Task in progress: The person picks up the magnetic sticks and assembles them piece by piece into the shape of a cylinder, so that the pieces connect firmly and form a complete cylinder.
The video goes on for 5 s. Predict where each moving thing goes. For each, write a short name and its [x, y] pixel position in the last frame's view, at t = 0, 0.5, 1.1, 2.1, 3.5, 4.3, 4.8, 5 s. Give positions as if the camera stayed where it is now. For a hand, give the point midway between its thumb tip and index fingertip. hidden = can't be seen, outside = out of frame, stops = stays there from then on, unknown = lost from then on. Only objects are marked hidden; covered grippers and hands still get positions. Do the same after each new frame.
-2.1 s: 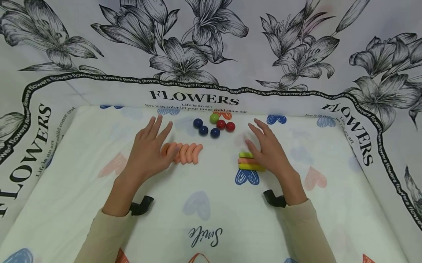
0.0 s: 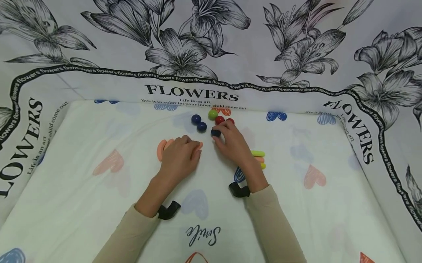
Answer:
dark blue magnetic ball: [216, 132] [217, 134] [217, 136] [214, 135] [211, 133] [208, 134] [206, 135] [205, 136]
curved peach magnetic stick: [200, 146] [203, 149] [206, 153] [201, 143] [199, 148] [199, 149] [199, 152] [199, 153]
left hand: [194, 149] [197, 152] [203, 154] [199, 143] stops

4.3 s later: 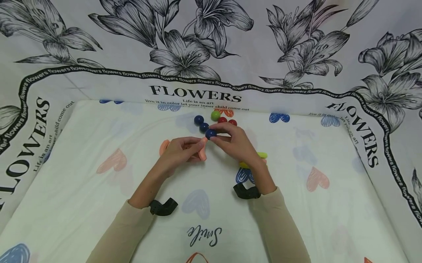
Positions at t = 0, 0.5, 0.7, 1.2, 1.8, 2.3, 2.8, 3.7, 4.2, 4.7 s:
dark blue magnetic ball: [211, 134] [209, 136] [208, 136] [204, 134] [198, 131] [198, 130] [198, 130] [195, 129] [202, 134] [211, 141]
dark blue magnetic ball: [204, 127] [204, 127] [204, 127] [204, 127] [204, 127] [206, 128] [208, 129] [209, 137] [215, 148] [228, 158]
curved peach magnetic stick: [202, 149] [202, 152] [201, 153] [199, 151] [193, 148] [194, 148] [194, 148] [192, 146] [199, 151] [207, 158]
left hand: [201, 144] [200, 144] [200, 145] [197, 143] [191, 141] [192, 141] [191, 140] [189, 139] [195, 142] [202, 151]
right hand: [205, 134] [203, 135] [203, 136] [206, 132] [203, 125] [198, 128] [198, 130] [202, 137] [209, 149] [220, 161]

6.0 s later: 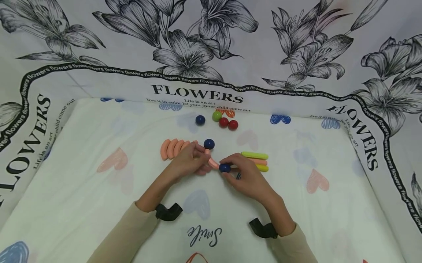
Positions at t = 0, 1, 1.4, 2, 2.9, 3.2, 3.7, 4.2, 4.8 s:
dark blue magnetic ball: [209, 145] [211, 145] [209, 146] [208, 148] [206, 151] [205, 151] [206, 151] [205, 154] [204, 156]
curved peach magnetic stick: [164, 150] [164, 150] [164, 150] [164, 150] [165, 149] [165, 149] [165, 148] [163, 144] [162, 136]
left hand: [204, 154] [202, 156] [191, 149] [169, 137] [160, 143] [160, 145] [158, 148] [157, 141] [159, 133]

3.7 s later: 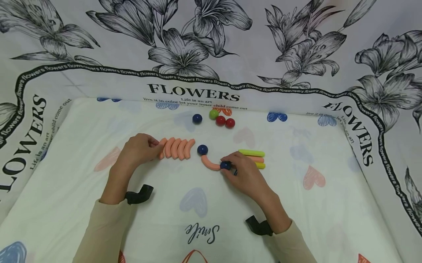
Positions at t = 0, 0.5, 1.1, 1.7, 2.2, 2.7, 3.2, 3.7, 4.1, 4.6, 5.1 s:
dark blue magnetic ball: [202, 150] [202, 152] [201, 154] [201, 154] [200, 156] [200, 156] [199, 155] [199, 156] [199, 159] stops
curved peach magnetic stick: [162, 147] [160, 143] [159, 135] [165, 129] [185, 130] [200, 131] [205, 138] [207, 139] [206, 142] stops
left hand: [155, 147] [154, 140] [156, 132] [162, 127] [183, 128] [199, 130] [204, 138] [206, 138] [204, 142] stops

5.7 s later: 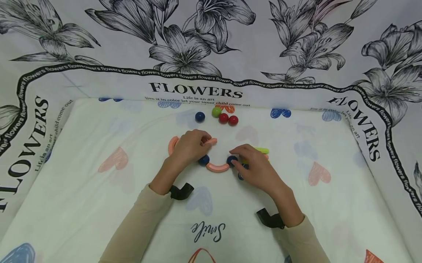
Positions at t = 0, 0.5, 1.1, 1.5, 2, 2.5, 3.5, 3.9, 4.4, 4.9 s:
dark blue magnetic ball: [200, 117] [200, 117] [200, 117] [200, 117] [200, 116] [200, 117] [206, 118] [214, 123] [219, 131] [223, 140]
right hand: [225, 159] [226, 140] [215, 125] [207, 116] [195, 115] [192, 118] [199, 120] [206, 125] [212, 132] [216, 141]

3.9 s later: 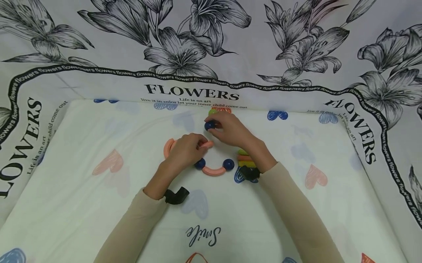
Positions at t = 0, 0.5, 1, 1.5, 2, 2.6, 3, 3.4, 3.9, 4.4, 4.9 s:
dark blue magnetic ball: [200, 164] [200, 164] [200, 165] [200, 164] [201, 166] [201, 166] [203, 170] [205, 172] [208, 172] [212, 172] [212, 172]
dark blue magnetic ball: [228, 164] [228, 164] [228, 164] [228, 164] [228, 164] [229, 164] [230, 160] [230, 157] [228, 154] stops
dark blue magnetic ball: [210, 126] [216, 133] [219, 142] [219, 143] [218, 144] [217, 144] [212, 144] [211, 145] [206, 145] stops
curved peach magnetic stick: [214, 172] [214, 172] [214, 172] [214, 172] [214, 172] [215, 172] [219, 173] [222, 171] [224, 168] [225, 167] [222, 169]
curved peach magnetic stick: [206, 145] [206, 146] [206, 146] [207, 146] [206, 148] [206, 147] [202, 150] [201, 154] [200, 161] stops
left hand: [205, 147] [203, 147] [204, 146] [204, 146] [205, 146] [205, 145] [199, 153] [199, 154] [196, 155] [197, 156] [201, 142]
right hand: [202, 127] [208, 135] [212, 143] [212, 145] [214, 147] [219, 165] [221, 162] [221, 160] [220, 154] [221, 152] [217, 156]

